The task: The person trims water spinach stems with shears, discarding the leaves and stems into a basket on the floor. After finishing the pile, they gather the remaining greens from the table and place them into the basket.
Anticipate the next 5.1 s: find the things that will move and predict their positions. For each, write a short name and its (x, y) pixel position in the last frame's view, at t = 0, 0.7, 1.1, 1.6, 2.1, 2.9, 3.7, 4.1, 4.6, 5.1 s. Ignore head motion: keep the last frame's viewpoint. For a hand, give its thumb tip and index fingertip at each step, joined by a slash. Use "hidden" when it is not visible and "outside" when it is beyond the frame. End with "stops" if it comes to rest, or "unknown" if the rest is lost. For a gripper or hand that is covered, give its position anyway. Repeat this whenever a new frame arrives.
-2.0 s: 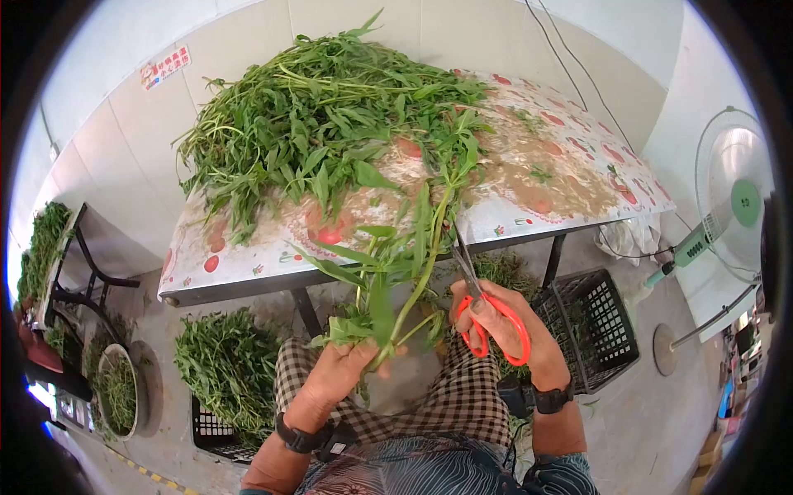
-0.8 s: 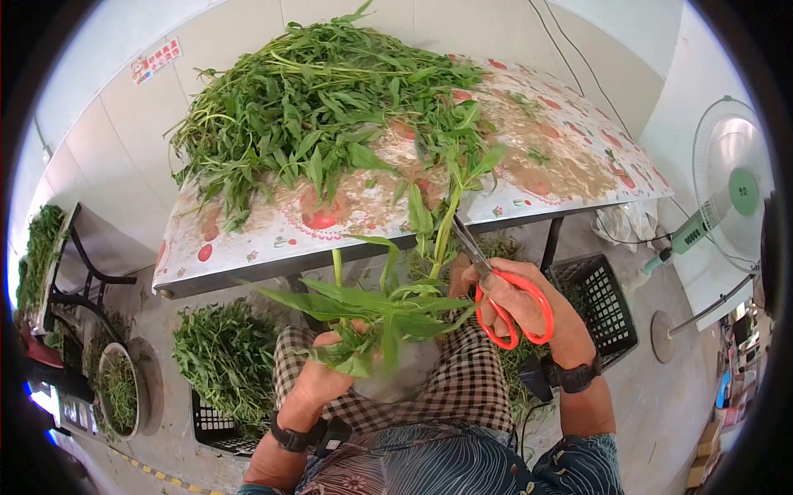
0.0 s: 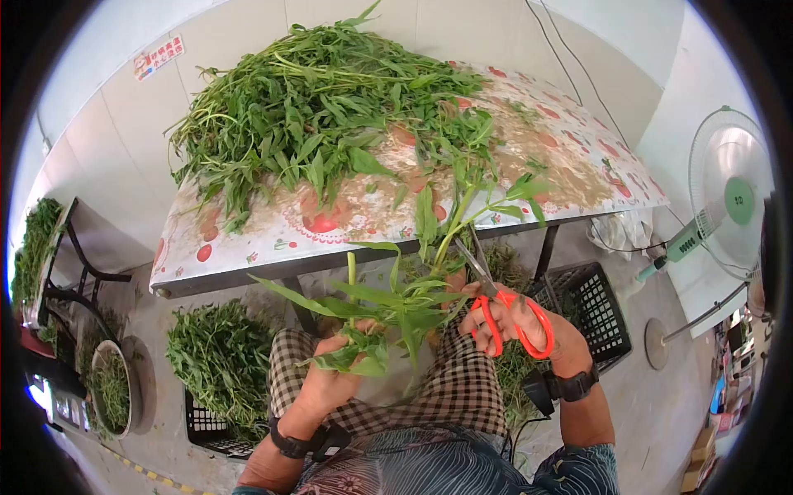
red-handled shears: (493, 297) (512, 301) (523, 297) (507, 286) (487, 269) (494, 258) (433, 164) (544, 155) (633, 200) (537, 149)
bunch of water spinach shoots: (375, 312) (368, 318) (377, 339) (323, 294) (326, 293) (344, 294) (261, 237) (306, 210) (329, 214) (316, 207)
leafy water spinach tip: (477, 179) (471, 160) (478, 158) (459, 134) (457, 143) (455, 148) (468, 124) (507, 122) (626, 179) (496, 125)
left hand: (369, 355)/(372, 330) (369, 353)/(374, 323) (356, 356)/(359, 311) (333, 327)/(351, 306) (346, 342)/(360, 319) (367, 344)/(369, 325) (275, 266)/(289, 254) (322, 270)/(334, 242) (337, 270)/(347, 250) (337, 248)/(351, 235)
right hand: (513, 295)/(468, 297) (506, 305)/(492, 304) (516, 302)/(503, 300) (499, 292)/(485, 287) (473, 279)/(470, 275) (477, 264)/(478, 277) (432, 174)/(452, 161) (529, 162)/(534, 146) (624, 197)/(625, 193) (521, 165)/(521, 143)

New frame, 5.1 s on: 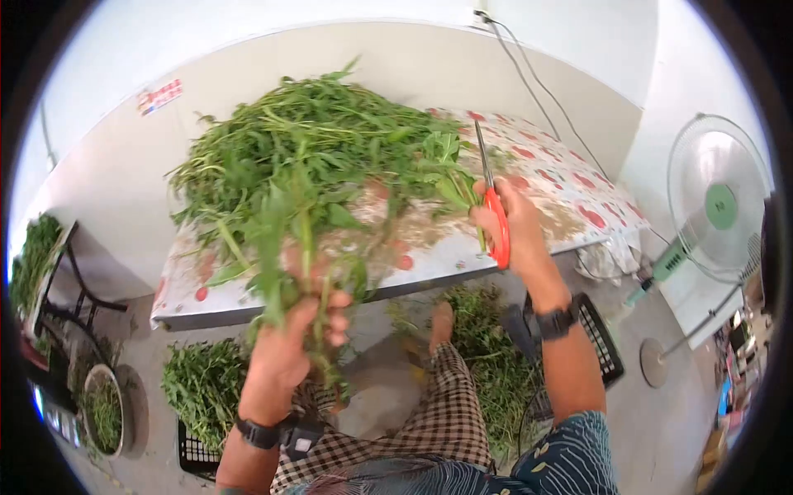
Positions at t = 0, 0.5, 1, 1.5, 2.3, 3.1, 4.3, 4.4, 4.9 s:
red-handled shears: (492, 198) (350, 305) (374, 306) (396, 297) (590, 206) (630, 204) (479, 186) (497, 181) (448, 177)
bunch of water spinach shoots: (295, 260) (307, 246) (309, 264) (331, 246) (565, 178) (593, 186) (587, 184) stops
leafy water spinach tip: (454, 179) (330, 245) hidden hidden hidden hidden hidden hidden hidden
tangle of thin water spinach scraps: hidden hidden hidden hidden (417, 185) (417, 185) (453, 184) (472, 186) (436, 176)
left hand: (312, 295)/(325, 284) (335, 276)/(355, 267) (328, 273)/(357, 259) (366, 284)/(383, 273) (351, 238)/(345, 246) (340, 254)/(345, 248) (345, 260)/(343, 249) stops
right hand: (476, 215)/(478, 193) (342, 326)/(350, 279) (356, 327)/(362, 287) (390, 307)/(394, 272) (589, 204)/(591, 195) (627, 197)/(638, 192) (480, 185)/(477, 173) (493, 178)/(495, 166) (444, 185)/(457, 168)

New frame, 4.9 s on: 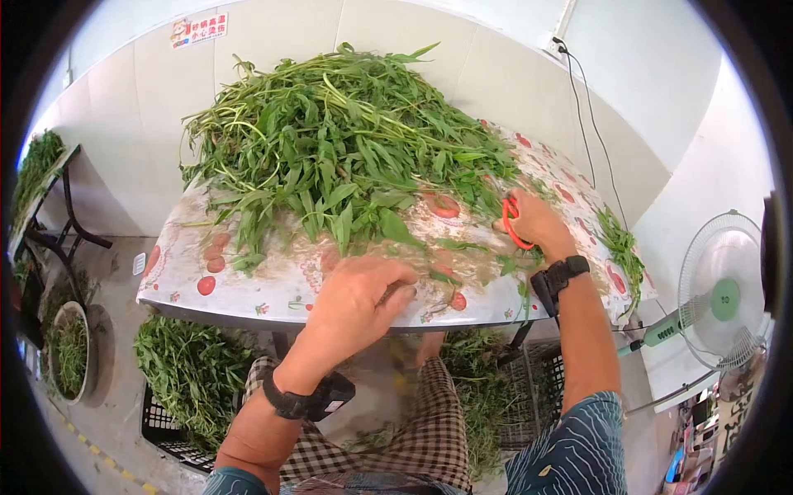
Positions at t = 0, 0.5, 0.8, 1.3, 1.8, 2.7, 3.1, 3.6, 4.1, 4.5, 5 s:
red-handled shears: (508, 210) (593, 115) (638, 125) (672, 159) (641, 305) (583, 419) (564, 442) (556, 442) (588, 430) (617, 391) (609, 247)
tangle of thin water spinach scraps: (488, 200) (554, 134) (594, 134) (622, 167) (605, 293) (551, 403) (540, 434) hidden hidden hidden hidden
left hand: (407, 293)/(407, 280) (406, 291)/(405, 280) (406, 291)/(406, 279) (405, 289)/(408, 279) (401, 288)/(405, 279) (407, 282)/(406, 276) (404, 275)/(401, 268) (387, 264)/(384, 257) (382, 263)/(382, 254) (385, 266)/(387, 254) (407, 287)/(411, 279)
right hand: (503, 219)/(518, 203) (576, 115)/(586, 105) (621, 116)/(629, 112) (655, 150)/(661, 144) (630, 303)/(636, 293) (576, 416)/(583, 410) (558, 439)/(563, 437) (556, 434)/(560, 434) (586, 419)/(583, 420) (617, 381)/(611, 382) (597, 244)/(599, 231)

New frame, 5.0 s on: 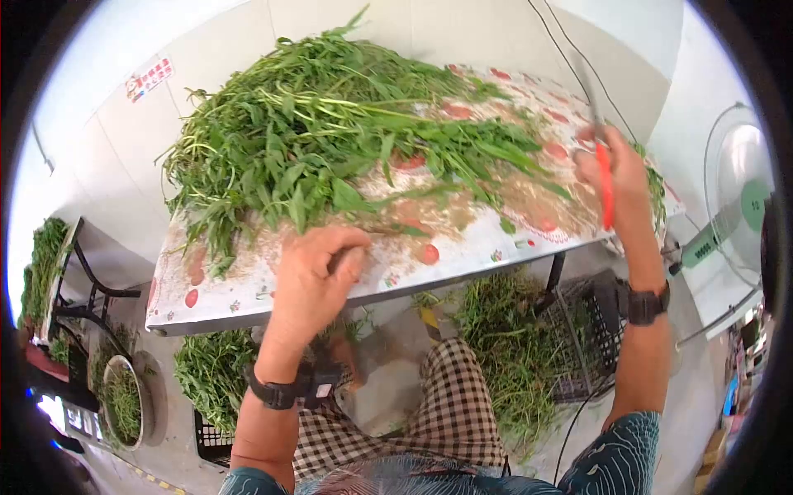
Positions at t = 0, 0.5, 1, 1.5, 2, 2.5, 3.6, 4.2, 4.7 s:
red-handled shears: (601, 151) (372, 90) (401, 79) (440, 28) (456, 179) (435, 164) (389, 386) (381, 379) (395, 396)
long pale water spinach stalk: (359, 109) (359, 109) (352, 86) (362, 64) (371, 212) (358, 239) (335, 278) (332, 303) (319, 304)
left hand: (355, 251)/(359, 242) (352, 255)/(352, 243) (351, 255)/(349, 245) (343, 253)/(346, 245) (225, 328)/(218, 320) (315, 365)/(334, 356) (282, 387)/(304, 390) (281, 416)/(300, 419) (278, 422)/(294, 423)
right hand: (583, 151)/(583, 135) (378, 94)/(374, 85) (400, 73)/(391, 60) (427, 52)/(420, 21) (441, 192)/(424, 150) (429, 176)/(416, 134) (376, 414)/(369, 359) (373, 393)/(356, 360) (386, 423)/(372, 382)

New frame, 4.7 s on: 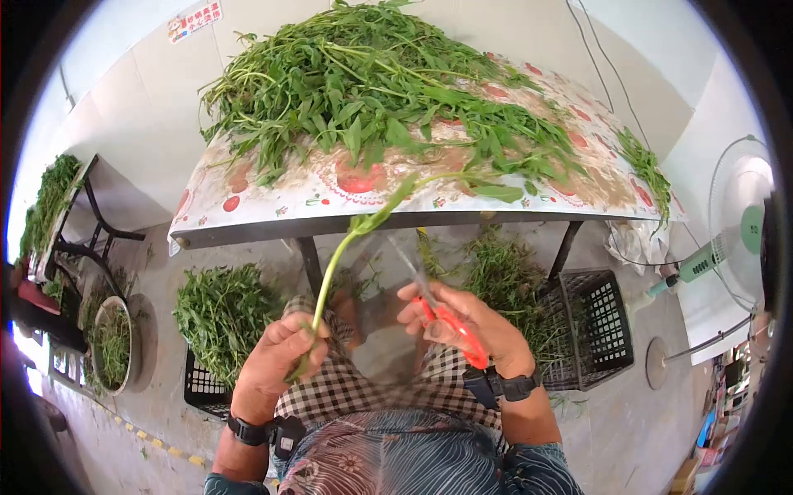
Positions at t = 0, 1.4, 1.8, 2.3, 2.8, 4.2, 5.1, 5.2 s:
red-handled shears: (434, 306) (437, 293) (439, 291) (429, 277) (431, 274) (561, 177) (425, 54) (438, 44)
long pale water spinach stalk: (351, 235) (372, 242) (382, 251) (389, 259) (389, 258) (283, 97) (292, 88) (293, 88)
branching water spinach vine: hidden hidden hidden hidden hidden (402, 54) (370, 47) (377, 42)
left hand: (307, 330)/(322, 334) (327, 334)/(336, 337) (334, 338)/(343, 343) (342, 344)/(349, 352) (343, 344)/(350, 351) (307, 118)/(308, 129) (316, 123)/(326, 128) (317, 122)/(326, 127)
right hand: (428, 326)/(408, 296) (426, 301)/(414, 293) (429, 298)/(416, 290) (418, 282)/(404, 275) (434, 272)/(403, 275) (537, 189)/(537, 166) (425, 55)/(422, 45) (440, 43)/(435, 30)

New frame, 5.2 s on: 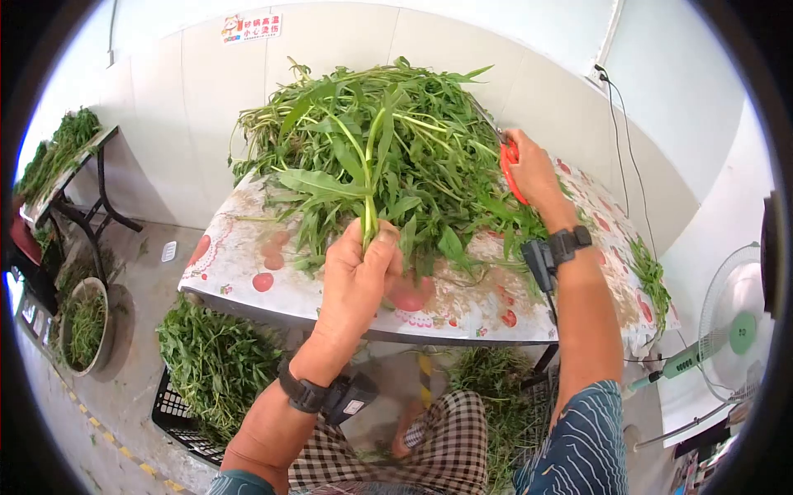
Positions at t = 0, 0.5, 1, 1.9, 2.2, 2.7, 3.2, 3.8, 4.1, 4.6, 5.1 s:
red-handled shears: (507, 151) (626, 186) (622, 227) (608, 197) (515, 179) (631, 114) (568, 178) (595, 210) (582, 275) (597, 295) (600, 282)
long pale water spinach stalk: (368, 179) (365, 179) (369, 184) (356, 193) (358, 190) (350, 185) (356, 184) (347, 185) (349, 205) (409, 206) (430, 222)
branching water spinach vine: (452, 136) (544, 130) (540, 170) (457, 239) (439, 260) (578, 128) (546, 213) (545, 199) (521, 233) (531, 252) (537, 259)
left hand: (388, 231)/(396, 238) (388, 228)/(392, 240) (393, 233)/(391, 266) (387, 233)/(392, 264) (385, 233)/(398, 250) (377, 233)/(398, 247) (383, 238)/(399, 258) (383, 235)/(398, 256) (381, 242)/(398, 258) (428, 262)/(435, 237) (451, 280)/(472, 248)
right hand: (510, 151)/(507, 134) (625, 186)/(632, 175) (623, 228)/(624, 209) (604, 208)/(583, 194) (500, 170)/(487, 179) (632, 98)/(626, 95) (557, 193)/(549, 173) (576, 231)/(568, 192) (554, 295)/(555, 249) (576, 305)/(579, 268) (586, 294)/(585, 251)

